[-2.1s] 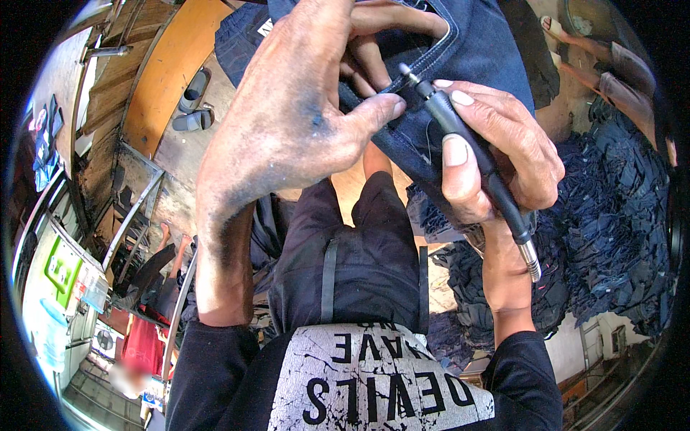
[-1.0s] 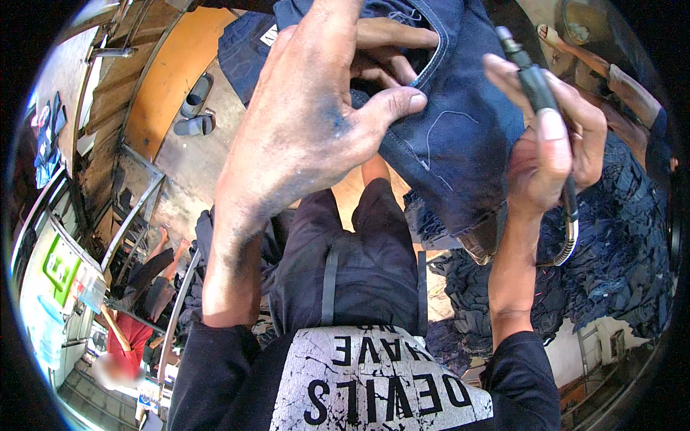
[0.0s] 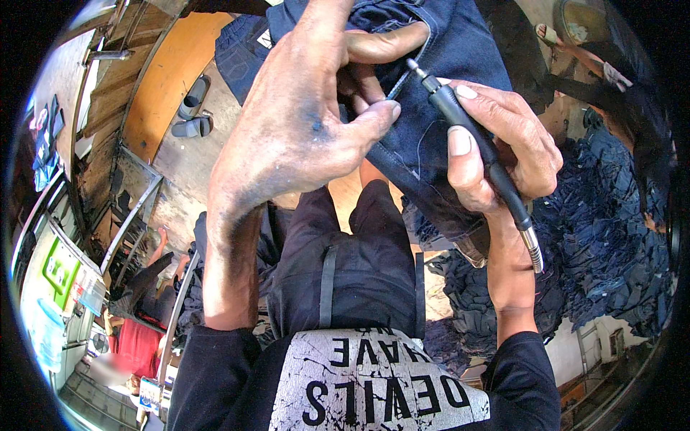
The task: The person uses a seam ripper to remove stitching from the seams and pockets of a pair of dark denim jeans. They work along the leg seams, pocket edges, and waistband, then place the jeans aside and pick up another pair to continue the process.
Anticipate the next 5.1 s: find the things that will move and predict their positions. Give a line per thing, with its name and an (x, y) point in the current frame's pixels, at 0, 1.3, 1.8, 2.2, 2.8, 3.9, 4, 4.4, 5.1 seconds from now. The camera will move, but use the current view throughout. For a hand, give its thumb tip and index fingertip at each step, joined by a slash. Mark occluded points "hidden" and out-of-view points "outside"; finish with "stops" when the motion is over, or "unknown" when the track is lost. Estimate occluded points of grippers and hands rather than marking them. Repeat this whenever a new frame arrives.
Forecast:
black pen-shaped tool with cable: (482, 151) (486, 151) (523, 139) (488, 150) (502, 148) (496, 244) (493, 244) (481, 256) (476, 255)
dark denim shorts with white logo: (431, 97) (430, 97) (434, 99) (432, 96) (436, 98) (393, 63) (401, 81) (410, 117) (412, 126)
left hand: (402, 103)/outside (415, 91)/outside (416, 93)/outside (409, 94)/outside (411, 103)/outside (425, 180)/(382, 133) (431, 187)/(384, 127) (424, 197)/(389, 140) (421, 196)/(391, 144)
right hand: (459, 122)/(465, 90) (458, 127)/(463, 91) (505, 118)/(519, 84) (463, 123)/(472, 89) (491, 133)/(504, 87) (493, 205)/(505, 183) (486, 209)/(495, 191) (469, 229)/(472, 218) (460, 226)/(464, 215)

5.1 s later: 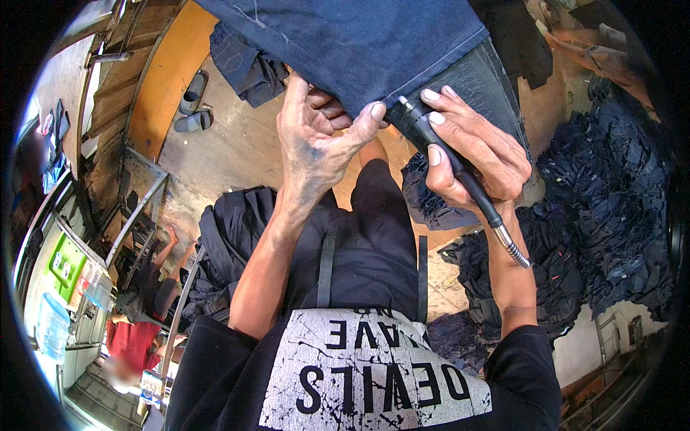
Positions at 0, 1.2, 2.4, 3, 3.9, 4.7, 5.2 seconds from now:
black pen-shaped tool with cable: (464, 172) (467, 173) (467, 171) (468, 168) (483, 159) (495, 151) (501, 145)
left hand: (381, 105)/(341, 60) (380, 105)/(342, 61) (361, 95)/(346, 97) (364, 92)/(351, 88) stops
right hand: (436, 139)/(435, 117) (444, 136)/(441, 113) (443, 136)/(438, 114) (445, 135)/(441, 113) (467, 123)/(464, 95) (477, 111)/(479, 83) (482, 105)/(487, 81)

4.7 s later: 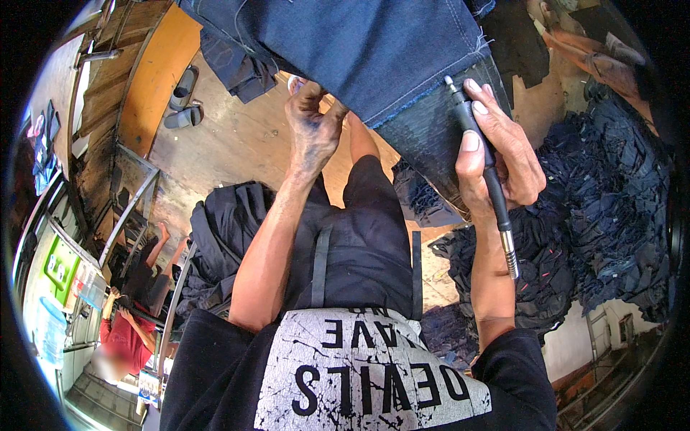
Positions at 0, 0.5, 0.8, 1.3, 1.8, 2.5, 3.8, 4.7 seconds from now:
black pen-shaped tool with cable: (487, 170) (495, 164) (498, 160) (538, 234) (400, 170) (510, 168) (390, 58) (399, 27)
dark denim shorts with white logo: (350, 38) (350, 37) (350, 35) outside outside (341, 34) hidden hidden
left hand: (350, 98)/(340, 94) (350, 96)/(342, 89) (350, 98)/(343, 92) (229, 99)/(246, 75) (238, 6)/(212, 16) unknown
right hand: (471, 127)/(476, 99) (478, 121)/(485, 96) (480, 116)/(489, 91) (560, 194)/(540, 149) (389, 131)/(394, 115) (492, 115)/(527, 105) (353, 28)/outside (375, 4)/outside

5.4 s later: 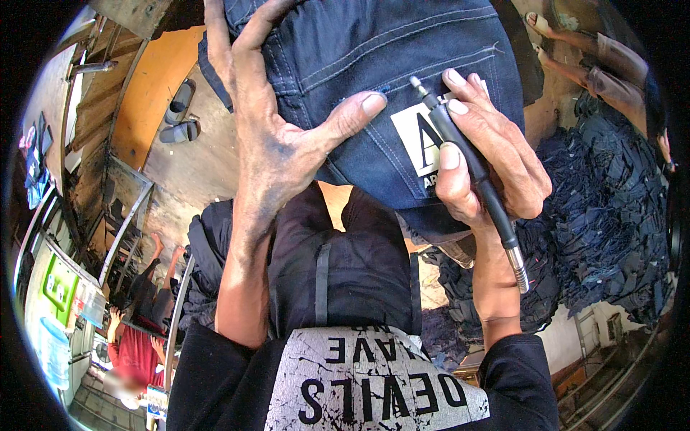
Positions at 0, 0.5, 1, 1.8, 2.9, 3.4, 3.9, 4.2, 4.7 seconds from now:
black pen-shaped tool with cable: (478, 172) (486, 168) (524, 162) (510, 164) (535, 157) (515, 252) (538, 259) (575, 252) (493, 257)
dark denim shorts with white logo: hidden hidden (393, 93) (404, 81) (404, 92) (387, 123) (487, 236) (483, 221) (404, 111)
right hand: (455, 140)/(458, 96) (464, 134)/(469, 93) (501, 134)/(507, 90) (487, 126)/(494, 87) (535, 143)/(548, 93) (514, 203)/(541, 204) (552, 231)/(557, 231) (584, 219)/(588, 217) (485, 220)/(498, 192)

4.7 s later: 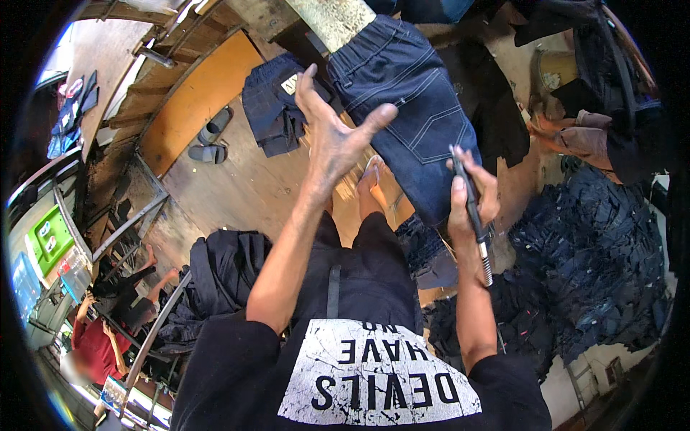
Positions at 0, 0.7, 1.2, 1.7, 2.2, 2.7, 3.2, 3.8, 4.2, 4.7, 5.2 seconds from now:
black pen-shaped tool with cable: (471, 207) (484, 141) (443, 158) (427, 156) (427, 155) (456, 134) (443, 137) (441, 136) (444, 134) (472, 144) (463, 127)
left hand: (391, 103)/(316, 57) (393, 70)/(376, 26) (389, 115)/(377, 64) (387, 125)/(365, 67) unknown
right hand: (460, 176)/(466, 160) (477, 110)/(476, 98) (416, 129)/(419, 115) (400, 133)/(400, 119) (401, 132)/(403, 118) (430, 115)/(437, 100) (422, 120)/(422, 105) (421, 118)/(420, 101) (426, 114)/(426, 98) (453, 119)/(457, 106) (436, 104)/(439, 91)

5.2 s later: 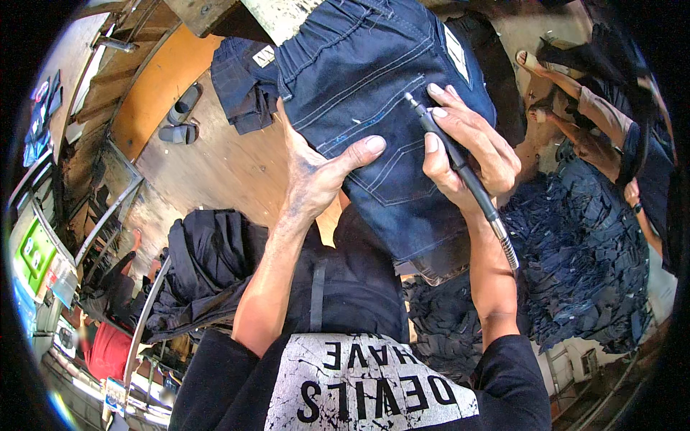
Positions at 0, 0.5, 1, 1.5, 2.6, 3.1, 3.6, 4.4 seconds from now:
black pen-shaped tool with cable: (464, 169) (455, 166) (457, 163) (510, 167) (445, 314) (390, 317) (352, 321) (420, 259)
dark denim shorts with white logo: (386, 127) (381, 129) (381, 133) (384, 127) (423, 209) (346, 182) (250, 104) (250, 104)
left hand: (383, 145)/(321, 85) (383, 144)/(347, 91) (381, 145)/(343, 91) (372, 147)/(300, 92) (456, 253)/(458, 236) (349, 258)/(354, 249) (175, 113)/(156, 93) (315, 247)/(324, 226)
right hand: (430, 128)/(438, 111) (426, 130)/(427, 108) (431, 126)/(433, 104) (501, 133)/(504, 106) (463, 304)/(470, 305) (395, 299)/(402, 298) (348, 294)/(357, 292) (425, 244)/(436, 254)

